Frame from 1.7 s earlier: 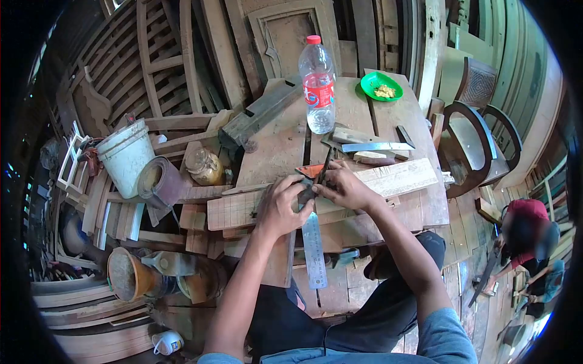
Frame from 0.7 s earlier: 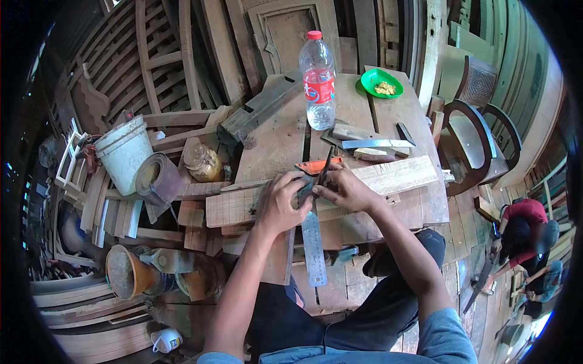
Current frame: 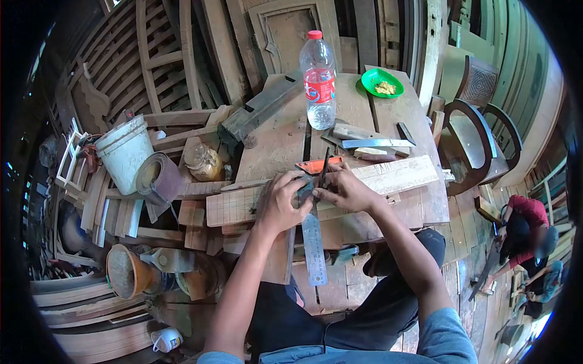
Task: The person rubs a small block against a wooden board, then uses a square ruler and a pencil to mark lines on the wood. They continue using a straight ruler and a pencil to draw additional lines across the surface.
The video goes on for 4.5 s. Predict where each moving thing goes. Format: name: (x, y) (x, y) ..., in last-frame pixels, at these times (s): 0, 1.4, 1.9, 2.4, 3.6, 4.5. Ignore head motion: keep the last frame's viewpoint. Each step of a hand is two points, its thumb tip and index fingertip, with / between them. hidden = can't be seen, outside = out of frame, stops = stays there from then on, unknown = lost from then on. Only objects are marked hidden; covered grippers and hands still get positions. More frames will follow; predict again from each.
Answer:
steel try square with orange handle: (311, 219) (310, 220) (311, 220) (310, 218) (319, 216) (328, 215)
black pencil: (324, 168) (324, 170) (324, 171) (373, 158) (339, 255) (354, 253)
left hand: (309, 198)/(307, 181) (308, 199)/(307, 180) (309, 199)/(307, 180) (309, 197)/(306, 180) (320, 209)/(305, 168) (328, 213)/(306, 160)
right hand: (315, 196)/(324, 192) (314, 199)/(329, 195) (314, 198)/(328, 195) (347, 144)/(344, 143) (325, 247)/(337, 250) (336, 245)/(349, 249)

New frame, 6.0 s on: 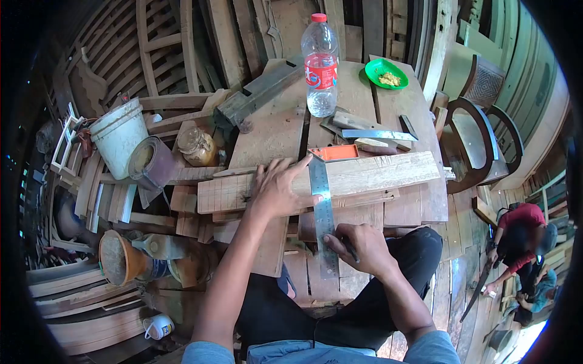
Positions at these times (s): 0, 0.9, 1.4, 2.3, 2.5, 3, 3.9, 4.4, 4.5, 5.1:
black pencil: (349, 248) (348, 151) (344, 143) (341, 144) (341, 145) (340, 152) (340, 159) stops
right hand: (327, 239)/(342, 243) (333, 165)/(336, 157) (330, 158)/(332, 153) (328, 161)/(332, 154) (328, 161)/(330, 154) (329, 168)/(333, 163) (329, 177)/(339, 176) (329, 179)/(339, 179) stops

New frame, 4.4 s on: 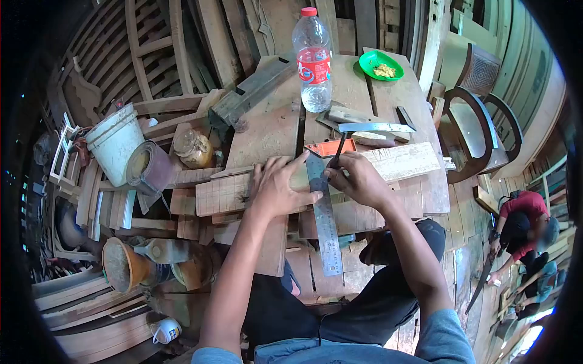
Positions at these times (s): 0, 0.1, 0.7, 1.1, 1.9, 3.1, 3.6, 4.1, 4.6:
black pencil: (338, 152) (338, 153) (338, 155) (340, 155) (340, 154) (340, 154) (339, 154) (340, 154) (378, 167)
right hand: (327, 175)/(337, 174) (327, 174)/(338, 174) (328, 178)/(336, 176) (328, 178)/(335, 176) (328, 179)/(334, 176) (328, 179)/(336, 178) (328, 180)/(335, 177) (328, 180)/(334, 176) (365, 160)/(366, 155)

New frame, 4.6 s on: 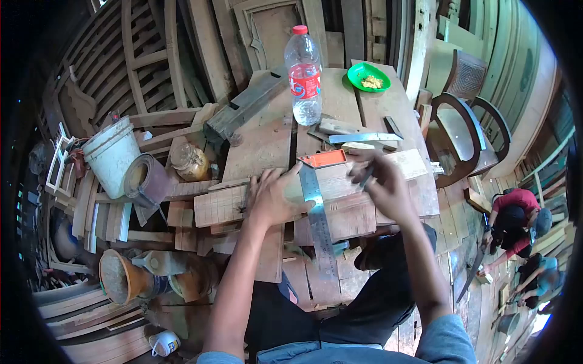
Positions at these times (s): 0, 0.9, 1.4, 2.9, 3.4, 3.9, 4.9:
steel try square with orange handle: (316, 211) (326, 206) (333, 205) stops
black pencil: (367, 175) (343, 248) (352, 246) (348, 247) (351, 246) (349, 247) (361, 146)
left hand: (313, 209)/(297, 164) (316, 207)/(291, 157) (314, 214)/(293, 163) (311, 209)/(294, 169) (311, 209)/(295, 169) (314, 210)/(293, 169) (337, 194)/(327, 167)
right hand: (354, 169)/(355, 164) (329, 236)/(337, 242) (340, 234)/(347, 239) (337, 235)/(344, 241) (340, 234)/(346, 240) (339, 236)/(344, 241) (343, 144)/(341, 158)

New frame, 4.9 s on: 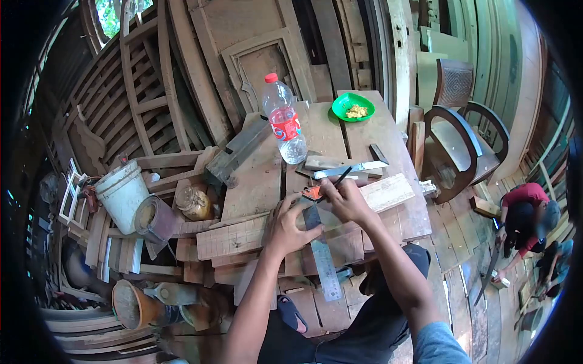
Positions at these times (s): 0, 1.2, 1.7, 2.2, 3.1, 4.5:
black pencil: (339, 180) (334, 186) (334, 186) (334, 186) (334, 184) (330, 188)
right hand: (320, 180)/(323, 193) (320, 184)/(326, 191) (319, 184)/(325, 191) (320, 185)/(325, 191) (318, 185)/(323, 194) (316, 196)/(322, 202)

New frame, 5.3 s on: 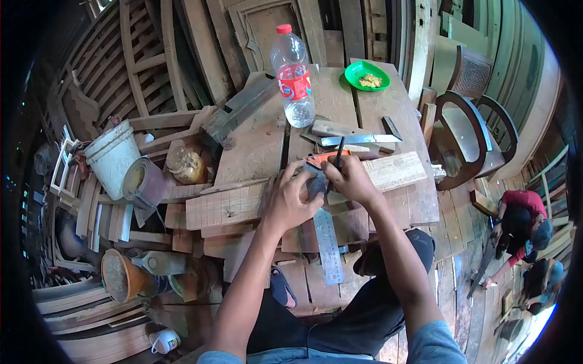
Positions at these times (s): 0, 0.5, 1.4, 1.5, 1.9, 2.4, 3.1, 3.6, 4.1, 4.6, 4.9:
black pencil: (337, 158) (336, 161) (337, 161) (336, 161) (336, 163) (337, 163) (338, 162) (338, 162) (363, 151) (372, 158) (359, 159)
left hand: (317, 194)/(313, 171) (319, 194)/(313, 173) (320, 195)/(314, 172) (319, 194)/(314, 172) (320, 195)/(313, 173) (319, 195)/(313, 173) (320, 195)/(314, 173) (318, 195)/(313, 173) (317, 195)/(313, 174) (317, 195)/(311, 164) (309, 189)/(306, 160)
right hand: (320, 163)/(332, 176) (323, 169)/(324, 171) (321, 167)/(332, 180) (321, 168)/(332, 180) (322, 170)/(331, 180) (322, 170)/(333, 181) (321, 170)/(333, 181) (322, 171)/(332, 180) (355, 138)/(340, 147) (355, 153)/(361, 142) (345, 172)/(347, 154)

